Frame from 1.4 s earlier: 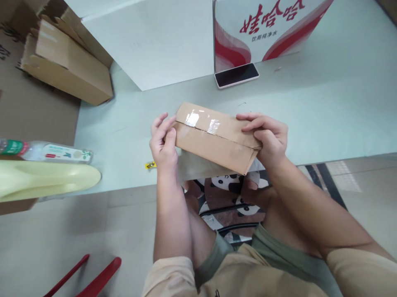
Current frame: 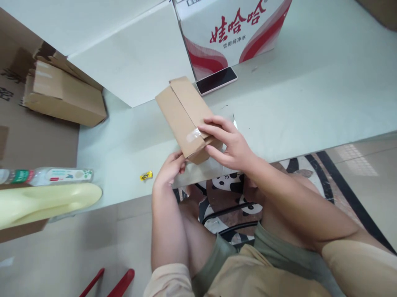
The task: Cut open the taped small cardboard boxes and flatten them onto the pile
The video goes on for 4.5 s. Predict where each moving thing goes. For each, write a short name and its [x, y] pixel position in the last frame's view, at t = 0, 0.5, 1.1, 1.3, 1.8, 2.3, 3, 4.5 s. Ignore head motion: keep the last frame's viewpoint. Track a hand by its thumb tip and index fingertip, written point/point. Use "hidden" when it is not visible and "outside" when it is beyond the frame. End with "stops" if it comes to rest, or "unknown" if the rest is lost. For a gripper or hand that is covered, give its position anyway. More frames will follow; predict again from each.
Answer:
small brown cardboard box: [188, 120] [183, 123] [179, 137] [178, 137] [180, 135] [179, 135] [182, 136] [174, 137]
white utility knife: [235, 125] [235, 125] [238, 137] [231, 136] [247, 167] [229, 175] [269, 174] [226, 153]
left hand: [191, 156]/[185, 163] [163, 145]/[157, 133] [167, 150]/[173, 135] [168, 151]/[173, 136] [171, 151]/[180, 135] [170, 152]/[180, 134] [171, 155]/[181, 137] [145, 165]/[156, 149]
right hand: [208, 146]/[196, 130] [203, 152]/[192, 139] [235, 136]/[234, 121] [230, 132]/[223, 124] [223, 148]/[214, 143] [201, 159]/[198, 155] [235, 157]/[229, 154] [209, 154]/[206, 129]

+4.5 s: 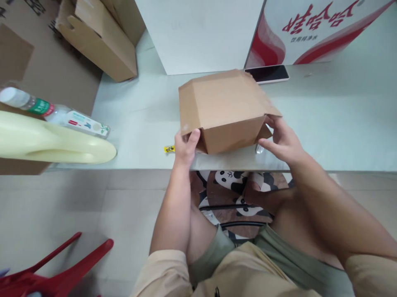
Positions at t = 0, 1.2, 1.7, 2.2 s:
small brown cardboard box: [226, 111] [231, 132] [245, 160] hidden
right hand: [255, 139]/[255, 115] [315, 124]/[293, 137] [272, 137]/[272, 136] [306, 105]/[277, 119]

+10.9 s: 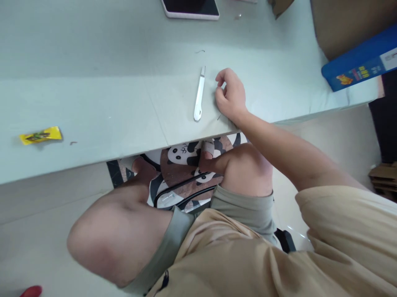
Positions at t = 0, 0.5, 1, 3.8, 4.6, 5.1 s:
right hand: [216, 87]/[215, 84] [217, 89]/[215, 84] [217, 94]/[215, 88] [216, 100]/[216, 96] [73, 36]/[56, 18] unknown

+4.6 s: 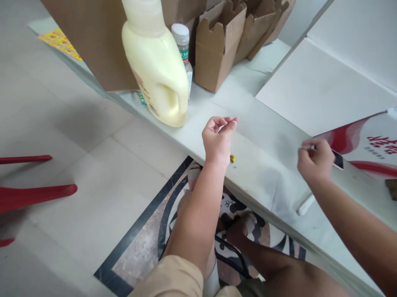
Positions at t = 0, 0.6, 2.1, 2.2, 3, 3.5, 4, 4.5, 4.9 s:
small brown cardboard box: [218, 45] [218, 50] [292, 174] [292, 175] [277, 177] [270, 161] [306, 121] [289, 163] [267, 158]
left hand: [236, 121]/[224, 126] [211, 102]/[218, 114] [334, 151]/[324, 168] [338, 154]/[323, 163] [318, 177]/[318, 167] [297, 168]/[293, 157] [321, 179]/[303, 182] [353, 190]/[347, 190] [340, 171]/[344, 168]
right hand: [294, 144]/[295, 138] [214, 62]/[213, 22] [385, 215]/outside [385, 215]/outside [391, 224]/[363, 214] [379, 213]/[370, 194] outside/[391, 208] [385, 231]/[366, 213] [341, 208]/[334, 195]

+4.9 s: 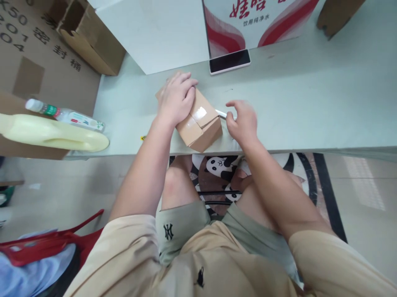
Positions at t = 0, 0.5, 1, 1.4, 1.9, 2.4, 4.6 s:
white utility knife: [222, 115] [232, 105] [250, 84] [256, 111] [204, 161] [205, 153] [240, 111]
right hand: [228, 116]/[222, 108] [236, 107]/[232, 98] [277, 89]/[245, 71] [253, 89]/[237, 109] [191, 154]/[196, 157] [197, 148]/[196, 155] [224, 132]/[221, 120]

